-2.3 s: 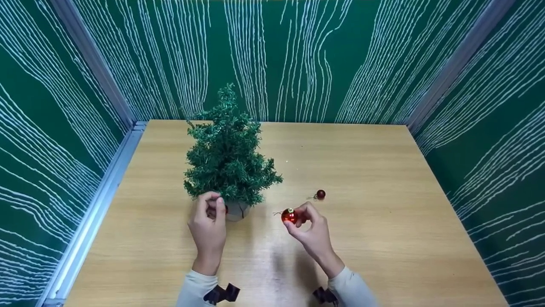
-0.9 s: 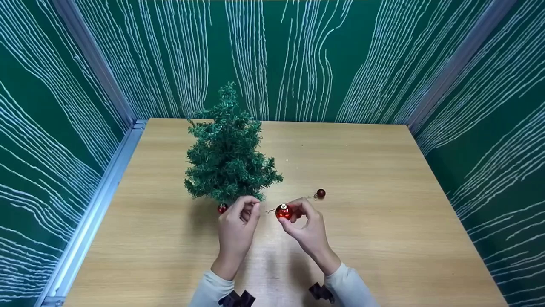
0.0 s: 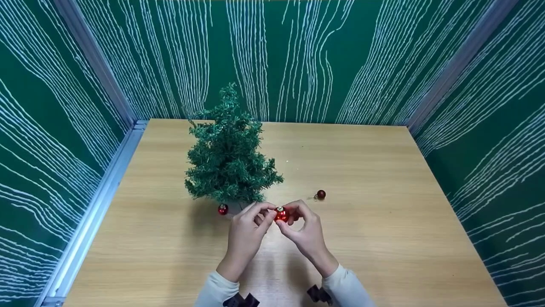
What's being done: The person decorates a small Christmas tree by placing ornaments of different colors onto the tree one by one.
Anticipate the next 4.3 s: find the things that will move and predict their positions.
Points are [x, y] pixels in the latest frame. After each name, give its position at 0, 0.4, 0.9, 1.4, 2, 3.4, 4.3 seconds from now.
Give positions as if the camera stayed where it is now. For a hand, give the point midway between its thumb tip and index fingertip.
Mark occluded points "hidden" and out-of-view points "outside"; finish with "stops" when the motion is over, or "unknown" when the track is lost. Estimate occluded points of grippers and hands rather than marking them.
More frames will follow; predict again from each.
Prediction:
large shiny red ball ornament: [281, 215] [281, 216] [280, 217] [276, 220] [273, 223] [260, 222] [258, 210]
left hand: [287, 208] [286, 210] [283, 207] [281, 206] [281, 206] [269, 206] [263, 195]
right hand: [291, 214] [291, 214] [290, 216] [285, 218] [281, 222] [272, 211] [271, 194]

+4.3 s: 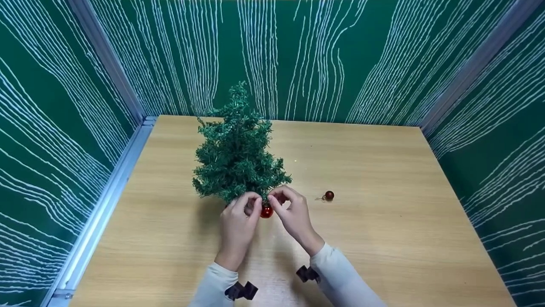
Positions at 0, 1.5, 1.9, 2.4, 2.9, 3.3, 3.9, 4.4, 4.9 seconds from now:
left hand: [271, 196] [263, 198] [239, 195] stops
right hand: [279, 195] [281, 199] [289, 197] [316, 191] [343, 185] [342, 190] [339, 194] stops

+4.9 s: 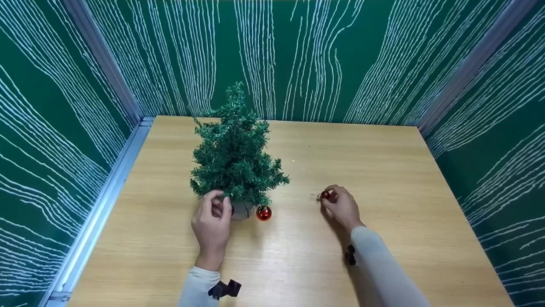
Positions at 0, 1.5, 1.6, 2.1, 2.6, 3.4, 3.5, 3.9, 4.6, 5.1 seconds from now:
small dark red ball ornament: [325, 195] [329, 194] [329, 195] [330, 197] [328, 203] [329, 207] [328, 208] [326, 210] [321, 211] [317, 213]
left hand: [235, 194] [231, 193] [230, 192] [226, 191] stops
right hand: [335, 194] [338, 193] [338, 193] [339, 196] [338, 201] [339, 206] [338, 207] [337, 208] [331, 209] [327, 211]

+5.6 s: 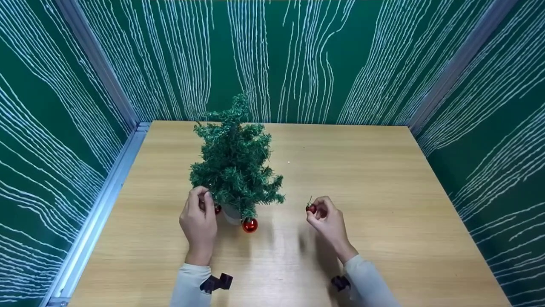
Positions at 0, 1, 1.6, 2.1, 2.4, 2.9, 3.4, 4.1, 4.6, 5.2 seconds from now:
small dark red ball ornament: [312, 209] [306, 213] [301, 212] [298, 213] [295, 212] [293, 212] [291, 214] [290, 217] stops
left hand: [218, 190] [218, 190] [220, 192] [238, 199] [255, 204] [278, 212] [294, 208] [299, 210] [296, 209] [294, 206]
right hand: [321, 208] [317, 212] [311, 212] [307, 212] [305, 212] [303, 212] [303, 214] [299, 217] stops

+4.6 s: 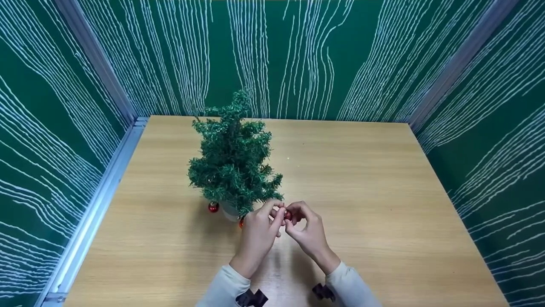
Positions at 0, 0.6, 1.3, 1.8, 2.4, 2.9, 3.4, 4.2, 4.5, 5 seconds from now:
small dark red ball ornament: [287, 215] [286, 216] [284, 219] [283, 217] [281, 218] [281, 217] [278, 212] [280, 208] [276, 204] [276, 202]
left hand: [295, 206] [293, 204] [291, 202] [292, 202] [291, 203] [290, 203] [293, 203] [286, 198] [282, 194] [280, 189]
right hand: [297, 215] [296, 215] [295, 217] [293, 216] [295, 211] [293, 206] [292, 205] [291, 199] [289, 196] [286, 191]

